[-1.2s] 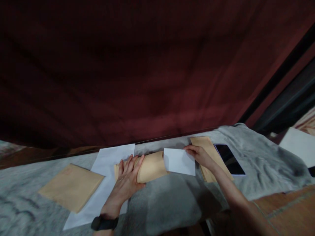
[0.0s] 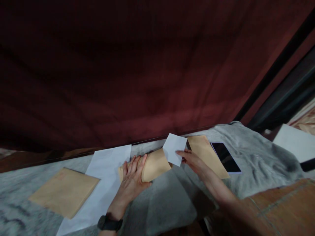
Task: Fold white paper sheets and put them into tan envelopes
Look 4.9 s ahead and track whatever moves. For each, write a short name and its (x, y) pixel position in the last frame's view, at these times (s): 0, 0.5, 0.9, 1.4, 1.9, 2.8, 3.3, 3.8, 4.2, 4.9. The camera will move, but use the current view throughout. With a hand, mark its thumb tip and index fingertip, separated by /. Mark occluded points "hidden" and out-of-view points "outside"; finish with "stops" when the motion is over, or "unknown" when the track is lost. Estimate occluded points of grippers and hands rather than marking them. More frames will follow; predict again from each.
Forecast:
small folded white paper: (175, 149) (176, 143) (174, 145) (169, 149) (168, 152) hidden hidden hidden hidden hidden
tan envelope: (146, 167) (147, 165) (146, 164) (146, 164) (148, 163) (150, 164) (150, 164) (152, 150) (151, 155) (154, 160)
left hand: (146, 179)/(145, 156) (147, 179)/(144, 155) (147, 177)/(143, 154) (147, 177)/(143, 154) (148, 176)/(144, 154) (150, 176)/(148, 155) (151, 176)/(148, 155) (151, 164)/(149, 162) (158, 169)/(156, 165) (158, 176)/(154, 170)
right hand: (180, 154)/(178, 153) (176, 150)/(176, 149) (172, 154)/(172, 153) (181, 147)/(183, 148) (171, 156)/(171, 158) (170, 161)/(171, 155) (172, 161)/(172, 160) (169, 162)/(170, 160) (165, 169)/(164, 164) unknown

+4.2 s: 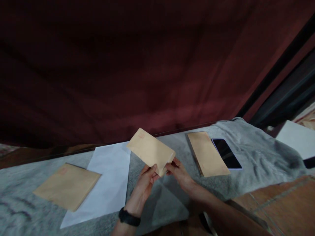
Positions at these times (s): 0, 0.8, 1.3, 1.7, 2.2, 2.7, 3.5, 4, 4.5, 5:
tan envelope: (151, 151) (154, 156) (160, 162) (160, 167) stops
left hand: (159, 165)/(156, 161) (158, 172)/(155, 166) (159, 184)/(158, 173) (148, 174)/(147, 178) (167, 158)/(167, 149) (164, 157)/(166, 149) (160, 167)/(158, 155) (158, 169)/(157, 156) (161, 183)/(159, 168) (158, 186)/(159, 172)

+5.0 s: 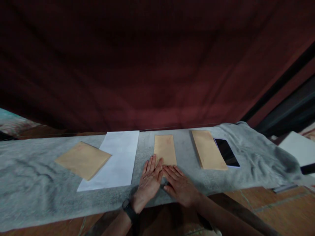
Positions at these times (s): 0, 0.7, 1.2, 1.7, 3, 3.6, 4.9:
tan envelope: (165, 155) (166, 151) (170, 146) (166, 154) stops
left hand: (160, 172)/(161, 160) (165, 164)/(154, 150) (173, 165)/(170, 157) (158, 168)/(155, 157) (169, 153)/(172, 145) (175, 183)/(176, 166) (158, 160)/(155, 155)
right hand: (166, 185)/(163, 171) (167, 174)/(166, 161) (180, 158)/(174, 156) (168, 175)/(165, 161) (174, 166)/(166, 166) (171, 160)/(168, 153) (172, 165)/(171, 155)

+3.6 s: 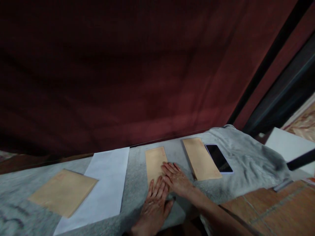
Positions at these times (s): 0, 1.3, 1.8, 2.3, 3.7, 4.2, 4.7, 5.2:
tan envelope: (157, 169) (157, 171) (157, 169) hidden (200, 155) (200, 157) stops
white paper sheet: (101, 185) (101, 185) (101, 185) (101, 185) (101, 185) (101, 185) (99, 186) (137, 176)
left hand: (171, 203)/(170, 183) (150, 179)/(147, 173) (154, 179)/(151, 172) (163, 172)/(159, 166) (165, 180)/(166, 177) (146, 179)/(147, 172) (122, 186)/(122, 180) (157, 182)/(161, 181)

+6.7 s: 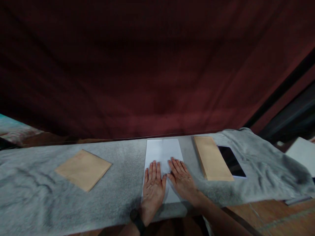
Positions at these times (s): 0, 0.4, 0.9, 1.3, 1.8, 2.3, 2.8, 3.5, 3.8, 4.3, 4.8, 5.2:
white paper sheet: (165, 169) (165, 169) (164, 170) (164, 170) (165, 170) (165, 170) (164, 172) (163, 170) (164, 171) (166, 172) (165, 173) (167, 160)
left hand: (161, 178)/(159, 164) (158, 180)/(152, 167) (159, 181)/(153, 168) (159, 180)/(154, 168) (163, 180)/(160, 168) (163, 162)/(163, 151) (159, 159)/(159, 150) (153, 161)/(150, 152) (163, 175)/(164, 163) (151, 210)/(158, 174) (147, 203)/(157, 175) (145, 180)/(151, 167)
right hand: (170, 175)/(169, 162) (175, 173)/(177, 160) (169, 181)/(169, 166) (172, 179)/(174, 165) (175, 176)/(176, 164) (169, 158)/(168, 151) (164, 154)/(163, 148) (174, 155)/(176, 147) (170, 172)/(168, 161) (196, 182)/(179, 170) (191, 179)/(179, 172) (185, 160)/(183, 164)

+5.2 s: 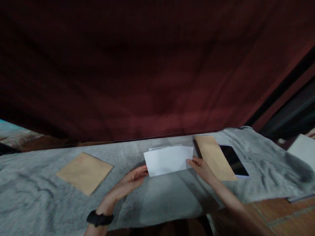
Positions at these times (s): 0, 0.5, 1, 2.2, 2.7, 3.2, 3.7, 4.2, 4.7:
white paper sheet: (169, 161) (169, 165) (170, 166) (168, 164) (164, 158) (172, 162) (169, 167) stops
left hand: (147, 181)/(152, 168) (150, 173)/(149, 160) (166, 170)/(166, 159) (155, 164)/(153, 160) (150, 156)/(151, 155) (158, 159)/(158, 154) (159, 172)/(152, 159) (157, 176)/(155, 164) (170, 184)/(166, 168)
right hand: (187, 160)/(184, 165) (187, 164)/(186, 153) (170, 167)/(168, 158) (173, 165)/(174, 154) (179, 163)/(170, 153) unknown

